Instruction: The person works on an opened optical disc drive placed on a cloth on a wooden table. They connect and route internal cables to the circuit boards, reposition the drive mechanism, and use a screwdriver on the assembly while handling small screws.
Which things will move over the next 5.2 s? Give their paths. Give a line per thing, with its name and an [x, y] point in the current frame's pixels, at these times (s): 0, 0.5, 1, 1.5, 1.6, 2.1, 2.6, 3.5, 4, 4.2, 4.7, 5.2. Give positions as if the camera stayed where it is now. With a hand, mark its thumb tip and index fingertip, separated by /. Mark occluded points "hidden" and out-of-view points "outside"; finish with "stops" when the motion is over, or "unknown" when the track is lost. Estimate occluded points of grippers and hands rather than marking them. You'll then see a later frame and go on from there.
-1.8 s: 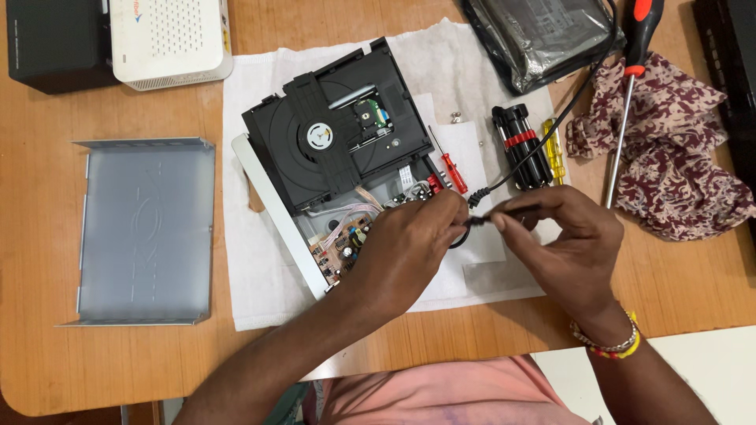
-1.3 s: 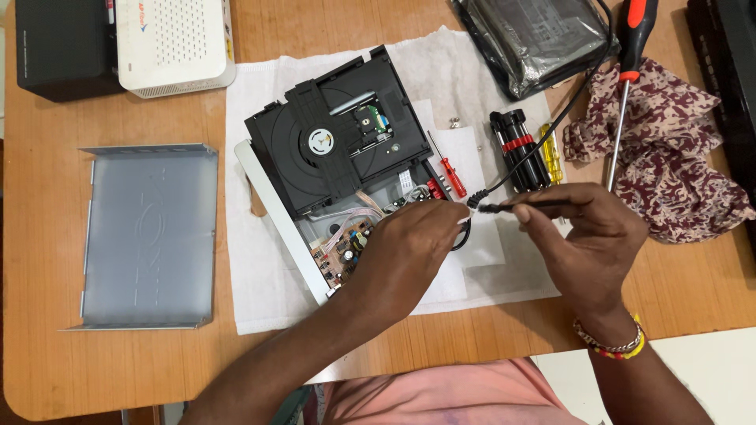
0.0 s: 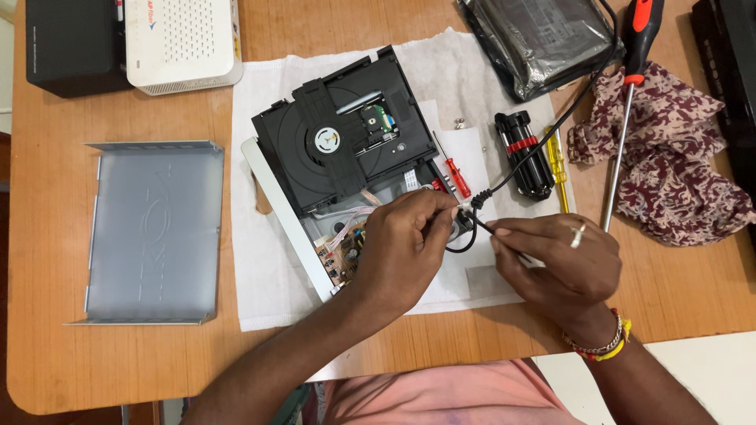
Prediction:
small black cleaning brush: [496, 235] [513, 223] [519, 208] [524, 202] [511, 211] [519, 209] [519, 211] [494, 250] stops
grey internal cable with white connector: [457, 213] [460, 215] [460, 230] [466, 234] [466, 236] [469, 235] [440, 226] [429, 236] [430, 242] stops
left hand: [451, 213]/[455, 207] [454, 216]/[453, 212] [445, 237]/[446, 233] [449, 242]/[449, 242] [450, 242]/[450, 242] [457, 259]/[455, 252] [442, 227]/[438, 205] [438, 228]/[433, 200] [444, 233]/[438, 225] [441, 223]/[436, 223] stops
right hand: [491, 233]/[502, 233] [513, 221]/[518, 221] [516, 210]/[515, 189] [519, 202]/[521, 187] [512, 212]/[512, 197] [515, 210]/[515, 193] [520, 219]/[518, 177] [452, 225]/[443, 214] [455, 223]/[454, 209] [457, 225]/[455, 209] [456, 219]/[455, 207] [457, 217]/[454, 199]

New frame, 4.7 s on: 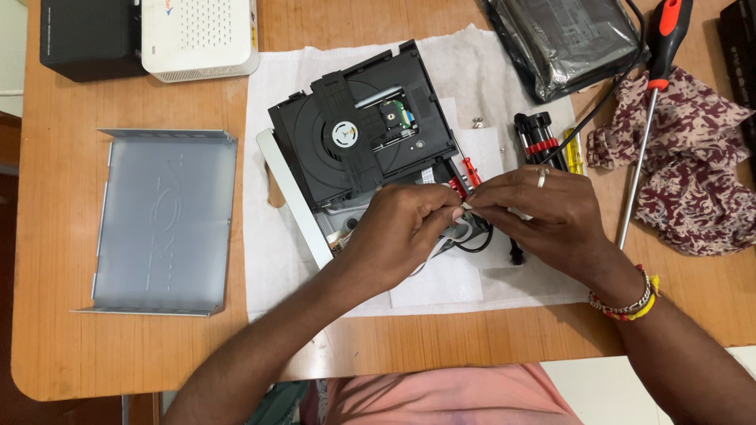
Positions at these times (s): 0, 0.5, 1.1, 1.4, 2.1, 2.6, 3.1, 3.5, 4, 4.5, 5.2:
left hand: [459, 212]/[458, 215] [460, 211]/[457, 214] [462, 220]/[460, 215] [464, 223]/[460, 223] [460, 225]/[465, 216] [463, 226]/[466, 214] [453, 221]/[457, 211] [428, 255]/[433, 251] [435, 267]/[429, 265] [439, 272]/[435, 272] [433, 274]/[430, 274]
right hand: [477, 211]/[478, 199] [479, 209]/[477, 190] [479, 219]/[479, 207] [484, 213]/[482, 202] [505, 199]/[497, 186] [486, 219]/[487, 210] [491, 214]/[489, 203] [496, 213]/[492, 202] [488, 201]/[481, 185] [467, 196]/[466, 177] [491, 203]/[486, 189]

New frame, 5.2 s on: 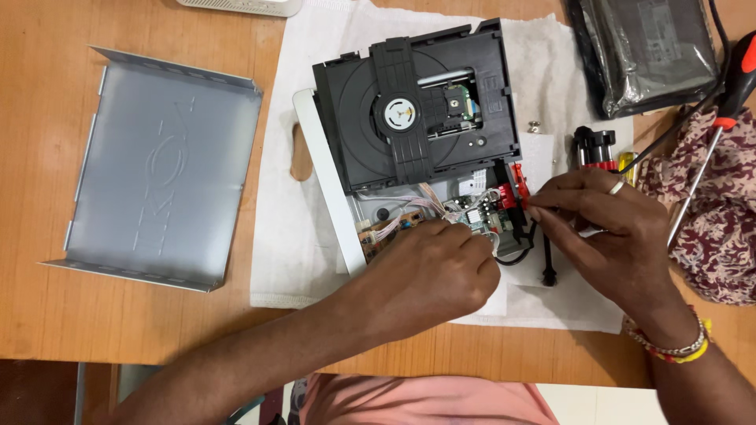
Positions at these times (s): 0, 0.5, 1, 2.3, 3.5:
grey internal cable with white connector: [489, 238] [507, 229] hidden [512, 222] [490, 231]
left hand: [461, 277]/[458, 277] [475, 245]/[486, 236] [495, 244]/[502, 233] [497, 234]/[508, 214] [477, 235]/[485, 226]
right hand: [535, 211]/[535, 196] [523, 245]/[525, 217] [516, 234]/[524, 224] [516, 222]/[522, 207] [515, 227]/[515, 209]

